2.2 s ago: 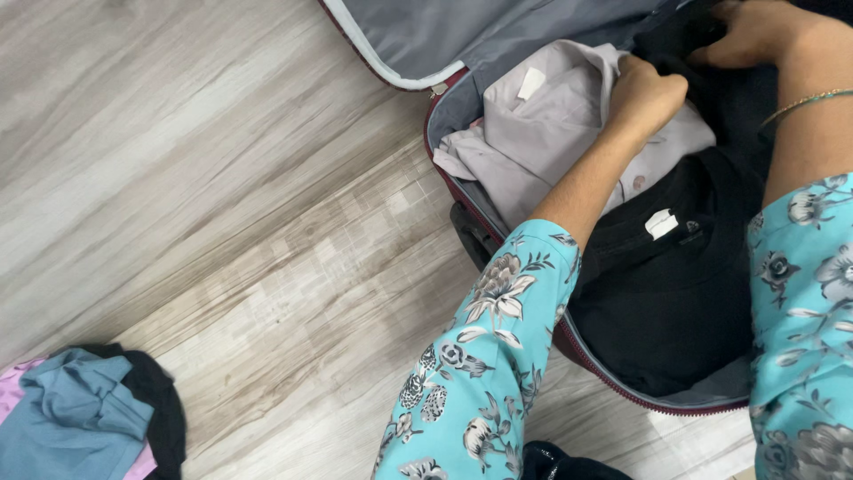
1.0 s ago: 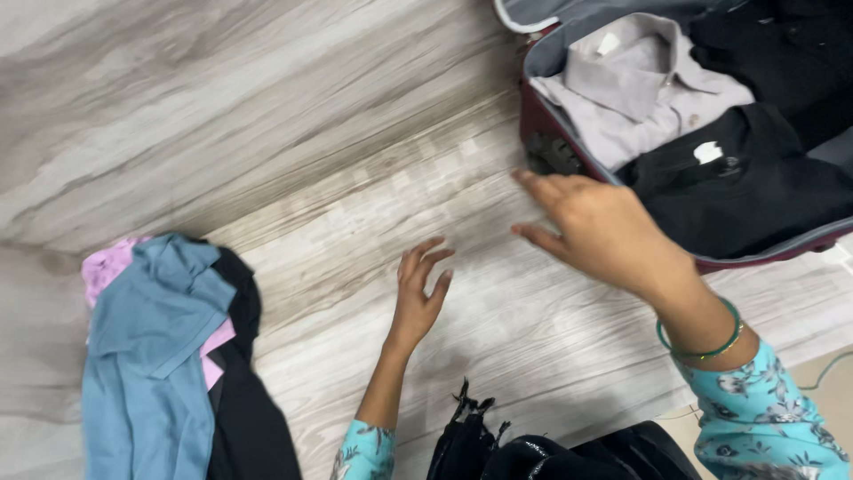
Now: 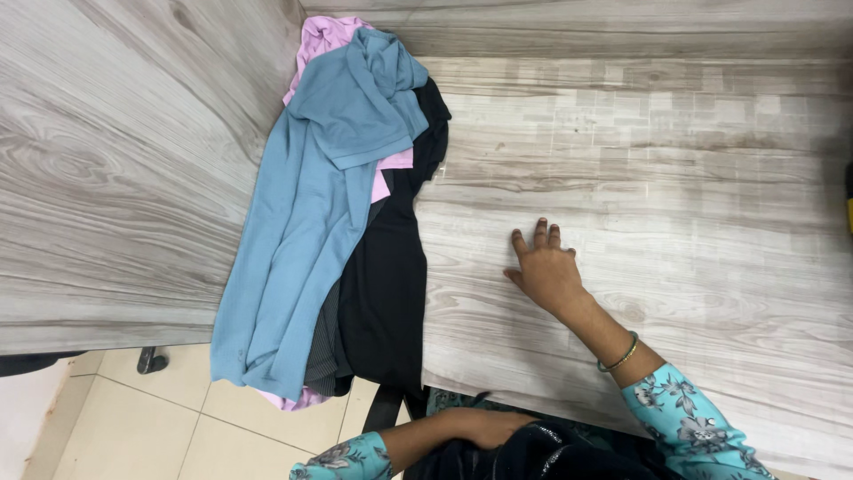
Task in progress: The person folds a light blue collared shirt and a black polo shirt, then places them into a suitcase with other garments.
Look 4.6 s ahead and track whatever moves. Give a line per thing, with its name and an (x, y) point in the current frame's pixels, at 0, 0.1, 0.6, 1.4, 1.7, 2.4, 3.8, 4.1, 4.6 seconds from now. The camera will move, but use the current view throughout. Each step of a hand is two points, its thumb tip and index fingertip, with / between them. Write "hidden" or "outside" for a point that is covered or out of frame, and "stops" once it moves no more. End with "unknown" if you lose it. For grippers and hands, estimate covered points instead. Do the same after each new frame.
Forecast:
light blue zip-collar shirt: (313, 207) (313, 207) (313, 207) (313, 207) (300, 198) (535, 284) (569, 247) (554, 240) (581, 245)
left hand: (539, 433)/(549, 431) (540, 428)/(548, 429) (462, 395)/(454, 391) (401, 206)/(385, 191) (353, 182)/(325, 166) (613, 388)/(633, 330) (583, 330)/(582, 307) (602, 279)/(593, 269) (590, 285)/(596, 282)
right hand: (507, 274)/(518, 231) (507, 272)/(518, 230) (506, 278)/(511, 235) (524, 283)/(528, 258) (546, 269)/(543, 250) (656, 253)/(642, 254) (615, 243)/(618, 221) (590, 251)/(593, 232) (623, 190)/(633, 188)

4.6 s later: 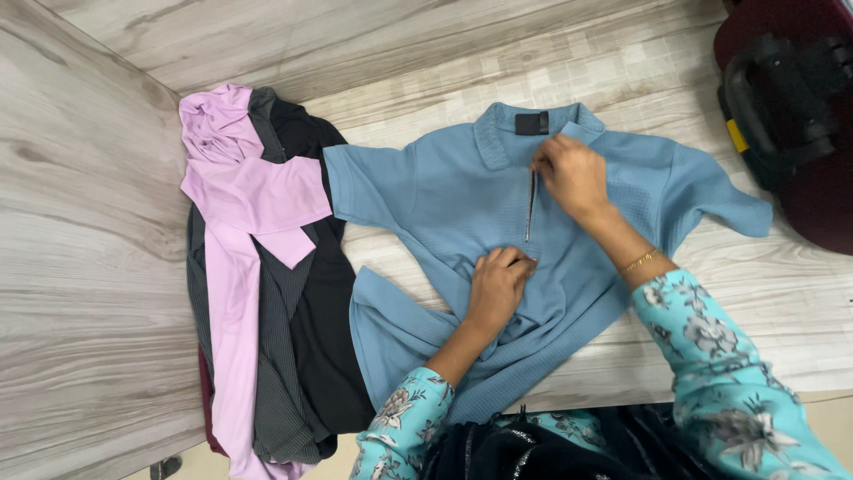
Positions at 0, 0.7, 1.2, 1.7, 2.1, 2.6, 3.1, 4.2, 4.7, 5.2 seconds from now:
light blue zip-collar shirt: (513, 233) (533, 247) (588, 207) outside (575, 180) (555, 199) (533, 217) (527, 173) (555, 178) (553, 198)
left hand: (532, 270)/(536, 265) (498, 230)/(511, 208) (523, 69)/(517, 54) outside (294, 83)/(284, 74) (468, 243)/(448, 200) (301, 192)/(291, 192) (452, 287)/(461, 258) (392, 296)/(419, 272) (398, 297)/(411, 281)
right hand: (536, 167)/(544, 163) (629, 176)/(685, 116) outside outside (485, 384)/(435, 353) (677, 246)/(708, 210) (646, 261)/(684, 231) (626, 273)/(629, 243) (797, 258)/(758, 242) (791, 264)/(796, 257)

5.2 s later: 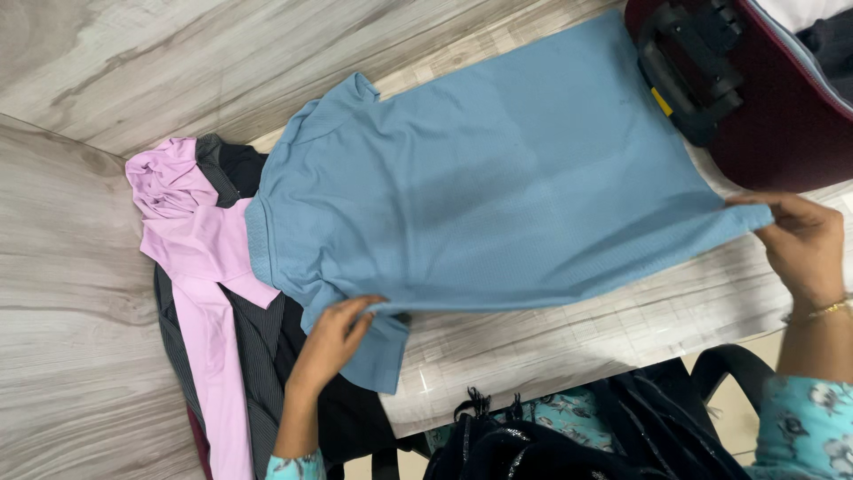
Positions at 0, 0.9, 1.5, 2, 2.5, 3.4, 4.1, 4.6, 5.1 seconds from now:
light blue zip-collar shirt: (486, 193) (469, 169) (478, 213) (469, 210) (458, 219) (464, 215) (468, 211) (460, 213) (464, 216)
left hand: (370, 314)/(381, 296) (469, 248)/(454, 207) (482, 337)/(462, 283) (371, 344)/(366, 329) (294, 201)/(283, 192) (259, 233)/(253, 232) (322, 229)/(307, 220) (310, 219)/(296, 201) (304, 317)/(288, 309)
right hand: (737, 208)/(740, 201) (570, 191)/(574, 157) (568, 254)/(581, 207) (479, 280)/(479, 238) stops

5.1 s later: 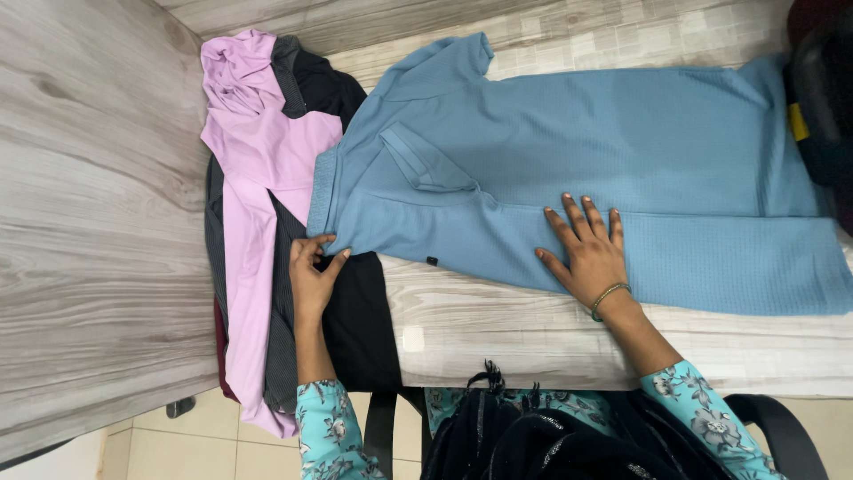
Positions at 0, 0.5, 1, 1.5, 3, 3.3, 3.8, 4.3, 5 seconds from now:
light blue zip-collar shirt: (566, 184) (565, 183) (565, 201) (559, 194) (569, 198) (567, 193) (533, 231) (533, 230) (540, 228)
left hand: (348, 250)/(333, 238) (316, 235)/(311, 240) (339, 264)/(321, 251) (401, 196)/(408, 180) (372, 220)/(365, 196) (489, 230)/(482, 187) (435, 264)/(420, 223) (494, 191)/(488, 145) (410, 141)/(420, 119)
right hand: (536, 252)/(547, 211) (541, 257)/(552, 214) (555, 280)/(563, 234) (458, 258)/(453, 233) (467, 286)/(463, 227) (496, 266)/(499, 213) (657, 274)/(688, 234) (654, 143)/(671, 100) (718, 102)/(714, 91)

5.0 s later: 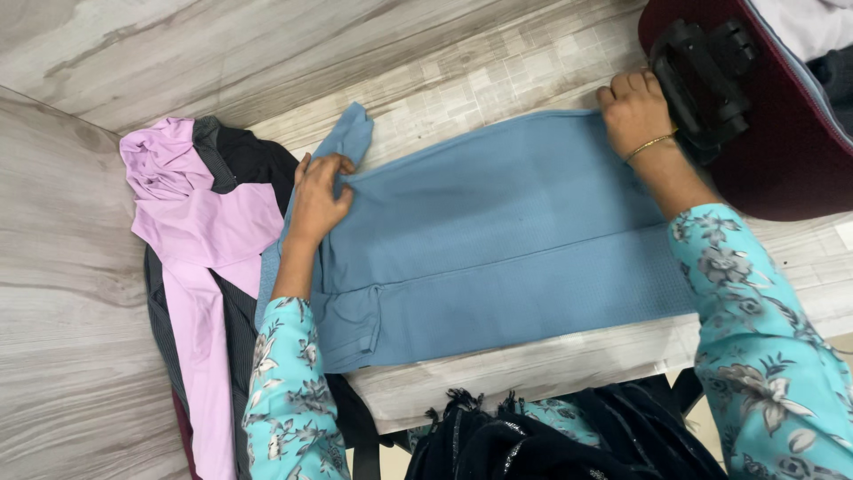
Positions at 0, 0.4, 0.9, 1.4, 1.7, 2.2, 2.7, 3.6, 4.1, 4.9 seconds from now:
light blue zip-collar shirt: (486, 247) (490, 265) (484, 268) (523, 282) (555, 294) (540, 289) (548, 282) (536, 288) (530, 298) (511, 278)
left hand: (346, 190)/(351, 169) (377, 286)/(382, 277) (394, 289)/(395, 256) (515, 306)/(505, 256) (564, 322)/(558, 271) (385, 220)/(371, 187) (336, 221)/(341, 209) (325, 240)/(344, 241) (339, 234)/(347, 209) (411, 236)/(386, 203)
right hand: (614, 105)/(609, 97) (688, 208)/(678, 205) (666, 233)/(651, 222) (579, 265)/(595, 221) (594, 269)/(616, 226) (480, 184)/(486, 169) (426, 282)/(410, 255) (437, 286)/(412, 280) (411, 247)/(373, 244) (630, 268)/(622, 239)

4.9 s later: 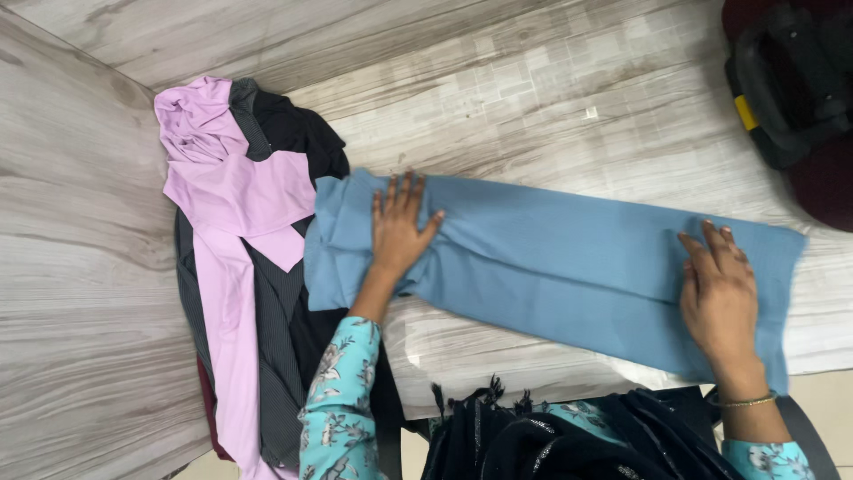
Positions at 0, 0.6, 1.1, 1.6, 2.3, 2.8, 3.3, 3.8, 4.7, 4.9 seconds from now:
light blue zip-collar shirt: (546, 267) (508, 239) (515, 233) (525, 235) (460, 242) (460, 240) (453, 239) (481, 240) (471, 241) (470, 247)
left hand: (443, 214)/(419, 177) (406, 227)/(384, 189) (493, 258)/(477, 211) (550, 260)/(532, 212) (535, 229)/(495, 187) (551, 232)/(555, 191) (549, 225)/(513, 189) (571, 234)/(544, 192) (562, 331)/(565, 314) (577, 333)/(583, 317)
right hand: (679, 267)/(674, 235) (702, 186)/(734, 181) (710, 192)/(739, 195) (703, 173)/(725, 128) (595, 208)/(587, 191) (602, 215)/(581, 187) (585, 208)/(610, 173) (647, 215)/(632, 201) (495, 260)/(485, 239) (517, 235)/(522, 202)

